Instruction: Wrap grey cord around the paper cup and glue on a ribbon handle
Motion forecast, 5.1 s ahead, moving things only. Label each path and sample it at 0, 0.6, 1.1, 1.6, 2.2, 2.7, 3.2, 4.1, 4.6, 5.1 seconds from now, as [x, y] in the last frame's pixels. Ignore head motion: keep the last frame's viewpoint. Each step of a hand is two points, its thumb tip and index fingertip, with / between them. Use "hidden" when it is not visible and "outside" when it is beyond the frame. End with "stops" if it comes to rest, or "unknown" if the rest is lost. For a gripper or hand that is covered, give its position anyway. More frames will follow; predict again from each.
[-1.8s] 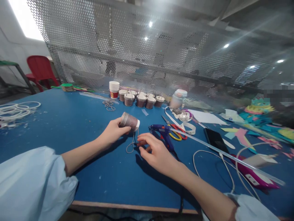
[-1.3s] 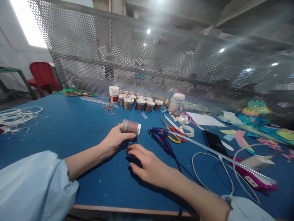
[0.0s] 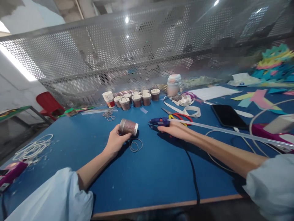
cord-wrapped paper cup: [129, 128] [135, 126] stops
blue hot glue gun: [161, 123] [165, 129] [162, 134] [164, 132] [162, 135] [163, 134] [165, 131] stops
left hand: [132, 134]/[128, 129] [137, 132]/[133, 128] [138, 133]/[134, 131] [137, 135]/[134, 132] [136, 134]/[133, 131] [136, 133]/[133, 131] [136, 134]/[134, 131] stops
right hand: [158, 127]/[162, 132] [160, 135]/[162, 137] [159, 138]/[162, 141] [160, 137]/[164, 140] [159, 140]/[161, 142] [160, 139]/[162, 142] [160, 136]/[166, 139] [161, 137]/[167, 141] stops

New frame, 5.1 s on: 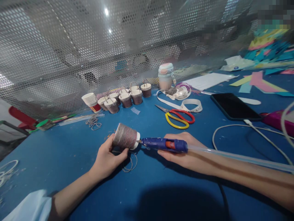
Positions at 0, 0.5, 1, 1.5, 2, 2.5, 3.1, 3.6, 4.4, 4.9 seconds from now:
cord-wrapped paper cup: [126, 137] [127, 137] [127, 139] [128, 140] [128, 140] [129, 142] [128, 139] [126, 135] [116, 131] [112, 128]
blue hot glue gun: [165, 145] [165, 146] [168, 139] [169, 137] [169, 135] [170, 134] [167, 145] [166, 124] [164, 126] [164, 126]
left hand: [126, 147]/[125, 142] [126, 147]/[127, 142] [127, 148]/[128, 142] [127, 150]/[128, 144] [127, 151]/[128, 145] [128, 152]/[129, 145] [129, 149]/[129, 141] [128, 145]/[125, 138] [117, 139]/[118, 136] [115, 138]/[117, 136]
right hand: [158, 149]/[168, 155] [159, 151]/[168, 156] [160, 146]/[168, 149] [162, 145]/[169, 149] [163, 145]/[170, 150] [164, 144]/[167, 147] [161, 154]/[169, 156] [161, 130]/[165, 135] [147, 150]/[153, 147] [121, 137]/[126, 139]

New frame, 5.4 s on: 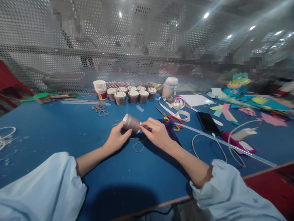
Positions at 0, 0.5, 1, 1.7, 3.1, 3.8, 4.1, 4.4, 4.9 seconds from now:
cord-wrapped paper cup: [132, 123] [133, 126] [133, 128] [133, 130] [134, 127] [128, 123] stops
blue hot glue gun: [169, 126] [169, 126] [169, 126] [169, 126] [169, 126] [169, 126] [169, 126] [165, 123] [158, 116]
left hand: [131, 129]/[130, 130] [131, 130]/[129, 130] [130, 133]/[131, 129] [130, 135]/[130, 136] [135, 134]/[135, 130] [132, 126]/[130, 123] [130, 125]/[129, 121] [131, 126]/[130, 123] [130, 128]/[129, 126]
right hand: [141, 126]/[141, 129] [142, 125]/[142, 128] [143, 127]/[143, 131] [144, 130]/[144, 133] [143, 129]/[144, 132] [151, 174]/[144, 162] [179, 145]/[178, 143] [164, 130]/[166, 132] [156, 127]/[155, 128]

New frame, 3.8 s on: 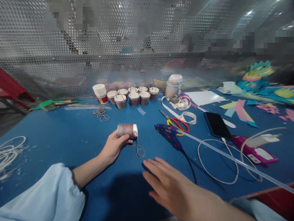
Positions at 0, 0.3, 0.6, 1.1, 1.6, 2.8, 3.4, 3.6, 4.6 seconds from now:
blue hot glue gun: [169, 133] [169, 133] [166, 130] [157, 126] [157, 134] [156, 137] [156, 141] [155, 140] [160, 140]
left hand: [131, 134]/[129, 130] [129, 133]/[129, 128] [130, 134]/[129, 130] [130, 136]/[129, 133] [130, 137]/[129, 135] [129, 140]/[130, 137] [129, 141]/[130, 139] stops
right hand: [150, 188]/[144, 174] [182, 154]/[181, 151] [166, 136]/[169, 137] [157, 135]/[156, 136] [153, 141]/[159, 146] [154, 143]/[161, 148] [154, 147]/[162, 152] [154, 147]/[162, 152] [156, 145]/[164, 149]

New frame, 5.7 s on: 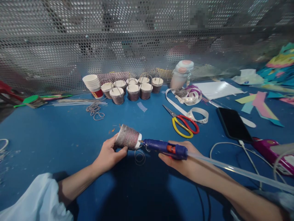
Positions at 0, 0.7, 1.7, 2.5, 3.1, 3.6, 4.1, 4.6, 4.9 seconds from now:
cord-wrapped paper cup: [128, 138] [129, 139] [123, 131] [119, 128] [122, 128] [120, 131] [123, 131] [123, 134] [124, 135]
blue hot glue gun: [165, 149] [169, 142] [165, 135] stops
grey cord: [140, 157] [140, 157] [140, 157] [138, 147] [139, 147] [139, 149] stops
left hand: [128, 147]/[130, 143] [128, 149]/[130, 146] [125, 138]/[125, 134] [121, 136]/[124, 129] [123, 134]/[126, 127] [122, 137]/[124, 130] [123, 139]/[126, 134] [124, 141]/[126, 136] [124, 143]/[126, 139]
right hand: [160, 155]/[171, 160] [162, 148]/[175, 158] [175, 144]/[181, 146] [134, 133]/[132, 127] [134, 136]/[134, 128] [134, 136]/[132, 135] [134, 134]/[133, 136] [135, 133]/[134, 135] [135, 133]/[136, 135]

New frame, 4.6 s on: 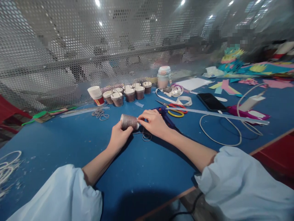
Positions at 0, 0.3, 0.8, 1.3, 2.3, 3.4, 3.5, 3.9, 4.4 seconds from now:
cord-wrapped paper cup: [130, 122] [131, 123] [131, 123] [130, 124] [127, 123] [128, 123] [128, 121] [121, 118] [122, 118]
blue hot glue gun: [164, 114] [164, 114] [164, 114] [164, 114] [164, 114] [164, 114] [164, 114] [164, 114] [157, 113]
left hand: [131, 128]/[132, 125] [131, 129]/[133, 126] [131, 130]/[132, 128] [126, 126]/[127, 130] [127, 128]/[126, 125] [130, 129]/[130, 124] [130, 128]/[131, 122] [124, 123]/[124, 118] [125, 123]/[124, 119]
right hand: [138, 120]/[138, 122] [139, 120]/[140, 122] [140, 119]/[141, 121] [140, 121]/[140, 124] [135, 125]/[137, 126] [136, 123]/[138, 126] [137, 122]/[138, 126] [154, 128]/[155, 130] [156, 118]/[159, 119]

